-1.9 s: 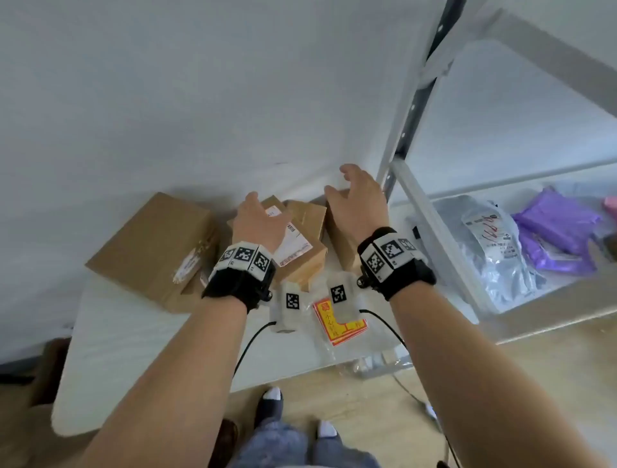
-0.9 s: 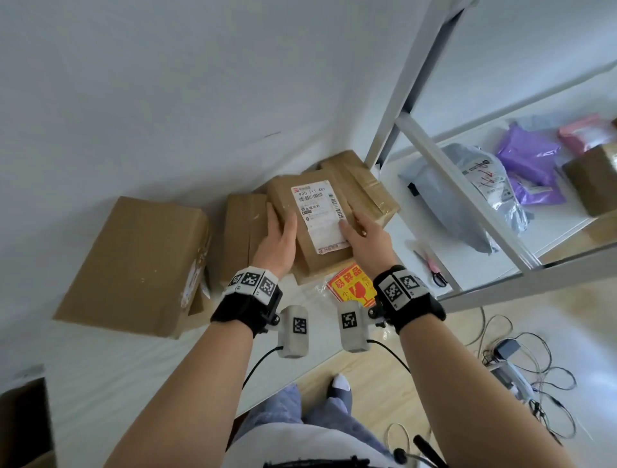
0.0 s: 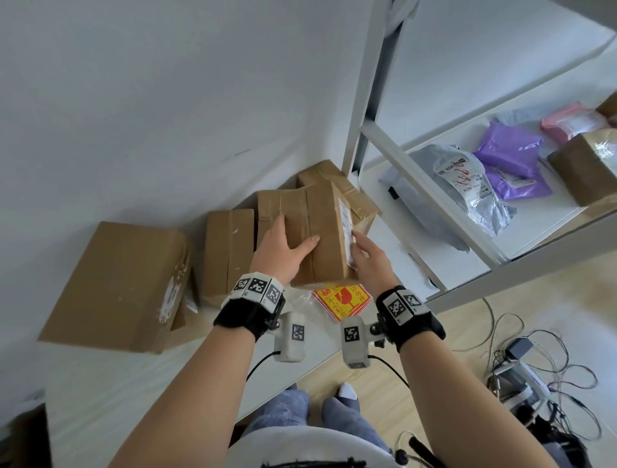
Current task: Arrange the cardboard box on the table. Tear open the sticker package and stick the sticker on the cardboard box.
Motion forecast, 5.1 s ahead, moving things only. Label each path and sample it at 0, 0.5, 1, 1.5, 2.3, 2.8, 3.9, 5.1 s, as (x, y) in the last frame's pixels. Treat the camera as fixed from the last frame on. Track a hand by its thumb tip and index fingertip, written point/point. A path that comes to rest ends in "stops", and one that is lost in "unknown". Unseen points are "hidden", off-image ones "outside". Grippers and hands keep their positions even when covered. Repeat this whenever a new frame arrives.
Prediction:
small cardboard box with white shipping label: (316, 234) (300, 249) (291, 247) (289, 250) (290, 268) stops
yellow and red fragile sticker: hidden hidden hidden hidden hidden hidden (380, 284) (292, 227)
left hand: (321, 233)/(285, 214) (306, 251)/(274, 235) (283, 251)/(269, 249) (289, 264)/(279, 244) (355, 321)/(348, 290) (340, 312)/(342, 287) (332, 310)/(333, 309) (268, 228)/(270, 228)
right hand: (354, 243)/(352, 230) (335, 242)/(324, 250) (304, 243)/(306, 234) (314, 257)/(319, 245) (417, 322)/(420, 320) (383, 305)/(391, 315) (406, 280)/(402, 286) (315, 202)/(312, 203)

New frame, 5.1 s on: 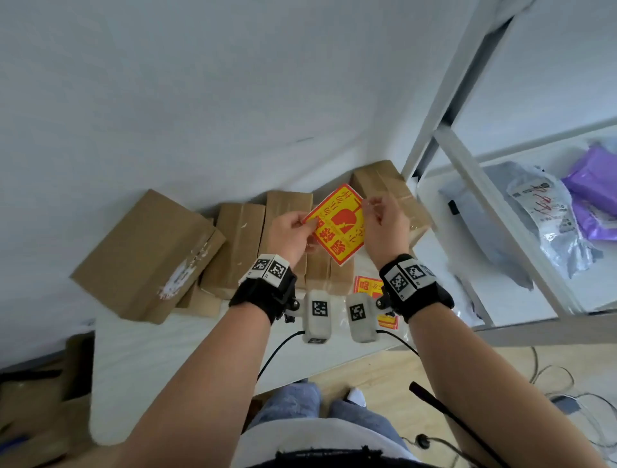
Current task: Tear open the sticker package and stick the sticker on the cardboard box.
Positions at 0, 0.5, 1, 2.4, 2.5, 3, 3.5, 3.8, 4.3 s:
yellow and red fragile sticker: (339, 224) (293, 247) (317, 228) (339, 206) (340, 207) (339, 217) (340, 218) (339, 219) (349, 220)
left hand: (315, 220)/(317, 221) (289, 216)/(288, 219) (300, 214)/(284, 208) (338, 214)/(344, 216) (339, 213)/(343, 215) (336, 211)/(340, 215) (336, 212)/(340, 215) (335, 214)/(340, 217) (344, 216)/(348, 219)
right hand: (368, 202)/(365, 203) (301, 214)/(297, 212) (333, 205)/(330, 208) (342, 213)/(338, 207) (344, 212)/(340, 207) (344, 214)/(339, 209) (345, 215)/(340, 209) (345, 215)/(339, 212) (348, 211)/(343, 211)

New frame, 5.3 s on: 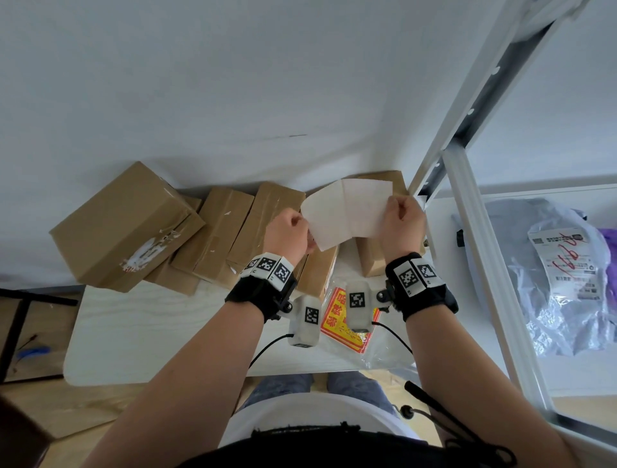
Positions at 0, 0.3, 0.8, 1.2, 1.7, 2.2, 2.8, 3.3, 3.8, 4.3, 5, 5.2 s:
small cardboard box with white shipping label: (318, 262) (318, 262) (318, 262) (318, 262) (318, 262) (318, 262) (318, 262) (318, 262) (303, 239) (303, 242) (290, 232) (292, 232)
yellow and red fragile sticker: (368, 207) (409, 196) (374, 214) (345, 215) (310, 237) (309, 243) (309, 243) (313, 245) (315, 244) (310, 244) (293, 228) (293, 229)
white sticker backing paper: (325, 216) (311, 256) (361, 276) (340, 261) stops
left hand: (301, 219)/(307, 220) (300, 227)/(304, 234) (355, 256)/(355, 259) (339, 213)/(341, 217) (307, 234)/(303, 223) (290, 225)/(284, 232) (293, 229)/(288, 235) (292, 234)/(289, 236) (315, 247)/(304, 217) (311, 240)/(291, 212) (315, 284)/(298, 215) (309, 279)/(298, 217)
right hand: (396, 199)/(387, 203) (431, 193)/(420, 193) (392, 205)/(383, 209) (336, 219)/(334, 226) (328, 238)/(330, 248) (328, 244)/(331, 259) (327, 247)/(334, 260) (327, 245)/(341, 260) (310, 258)/(337, 224) (311, 253)/(332, 233) (318, 232)/(333, 210) (329, 239)/(338, 220)

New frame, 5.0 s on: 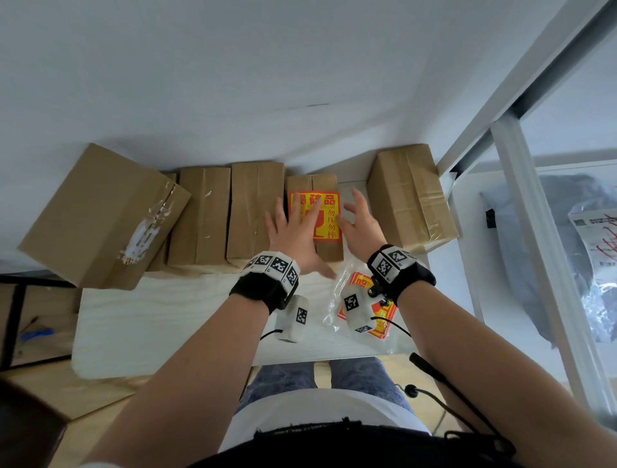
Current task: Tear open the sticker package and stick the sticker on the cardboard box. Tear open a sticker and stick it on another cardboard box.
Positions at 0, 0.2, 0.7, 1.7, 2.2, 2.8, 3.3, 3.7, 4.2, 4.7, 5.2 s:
clear plastic bag of fragile stickers: (365, 304) (365, 304) (365, 304) (358, 315) (350, 289) (319, 216) (306, 217) (306, 229) (237, 217) (233, 222) (236, 231)
yellow and red fragile sticker: hidden hidden hidden hidden hidden hidden hidden (311, 226) (324, 173) (361, 154) (345, 160)
left hand: (338, 273)/(317, 197) (330, 267)/(316, 199) (346, 235)/(346, 224) (352, 295)/(338, 285) (343, 258)/(339, 252) (290, 190)/(290, 197) (271, 191)/(278, 199) (281, 206)/(284, 219) (203, 209)/(210, 224) (205, 234)/(143, 210) (318, 182)/(321, 191)
right hand: (338, 216)/(354, 190) (350, 223)/(360, 201) (365, 250)/(356, 250) (385, 287)/(382, 296) (373, 249)/(366, 255) (418, 190)/(428, 166) (347, 210)/(346, 204) (329, 211)/(332, 211) (358, 176)/(352, 188) (382, 179)/(384, 181) (376, 175)/(377, 184)

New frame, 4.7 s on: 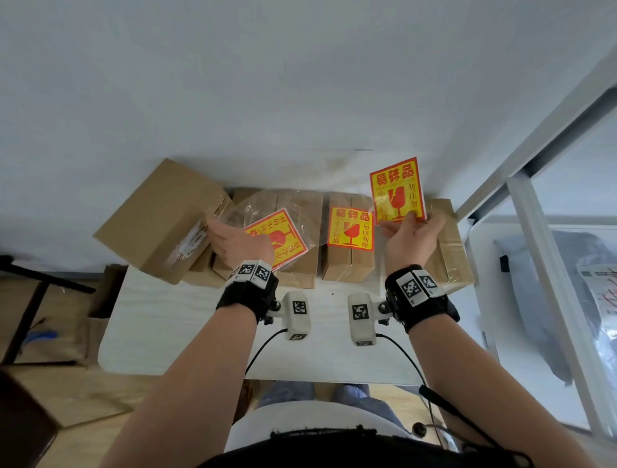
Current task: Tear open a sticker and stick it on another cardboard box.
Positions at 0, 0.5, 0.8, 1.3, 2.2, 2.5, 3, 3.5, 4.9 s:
yellow and red fragile sticker: (398, 191) (386, 194) (389, 197) (411, 215) (410, 242) (405, 240) (405, 240) (416, 238) (408, 254)
left hand: (254, 244)/(207, 217) (362, 209)/(362, 217) (367, 214)/(368, 214) (417, 226)/(419, 215) (414, 227)/(422, 220) (407, 226)/(415, 220) (410, 225)/(415, 220) (421, 223)/(429, 223) (414, 230)/(417, 233)
right hand: (415, 213)/(416, 215) (411, 209)/(411, 215) (424, 220)/(416, 222) (424, 229)/(414, 227) (425, 228)/(415, 229) (421, 226)/(410, 230) (418, 229)/(410, 230) (427, 220)/(416, 229) (428, 235)/(419, 243)

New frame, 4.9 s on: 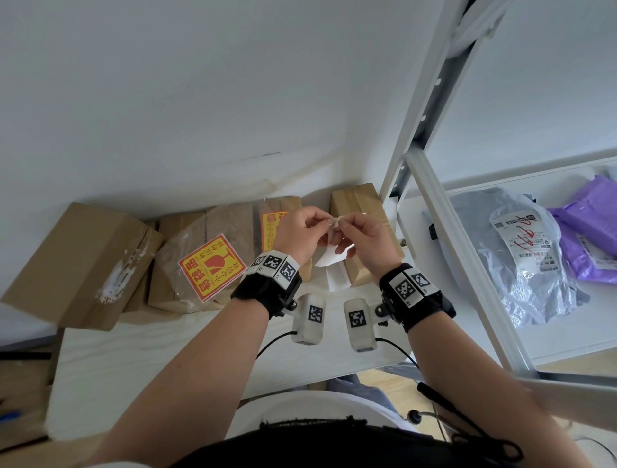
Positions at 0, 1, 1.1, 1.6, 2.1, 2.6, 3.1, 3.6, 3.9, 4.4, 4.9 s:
yellow and red fragile sticker: (330, 245) (294, 197) (277, 200) (349, 211) (370, 211) (370, 212) (367, 218) stops
left hand: (330, 220)/(334, 223) (264, 175)/(266, 175) (260, 173)/(263, 174) (328, 204)/(330, 205) (369, 235)/(362, 212) (354, 218)/(353, 208) (349, 215)/(348, 220) (350, 212)/(347, 217) (350, 213)/(346, 218) (351, 217)/(346, 223) (353, 220)/(348, 204)
right hand: (343, 223)/(337, 232) (359, 257)/(362, 269) (359, 264)/(362, 273) (363, 218)/(355, 240) (382, 218)/(372, 220) (386, 218)/(387, 214) (392, 214)/(391, 221) (393, 217)/(390, 220) (394, 218)/(391, 221) (386, 219)/(390, 222) (380, 221)/(393, 206)

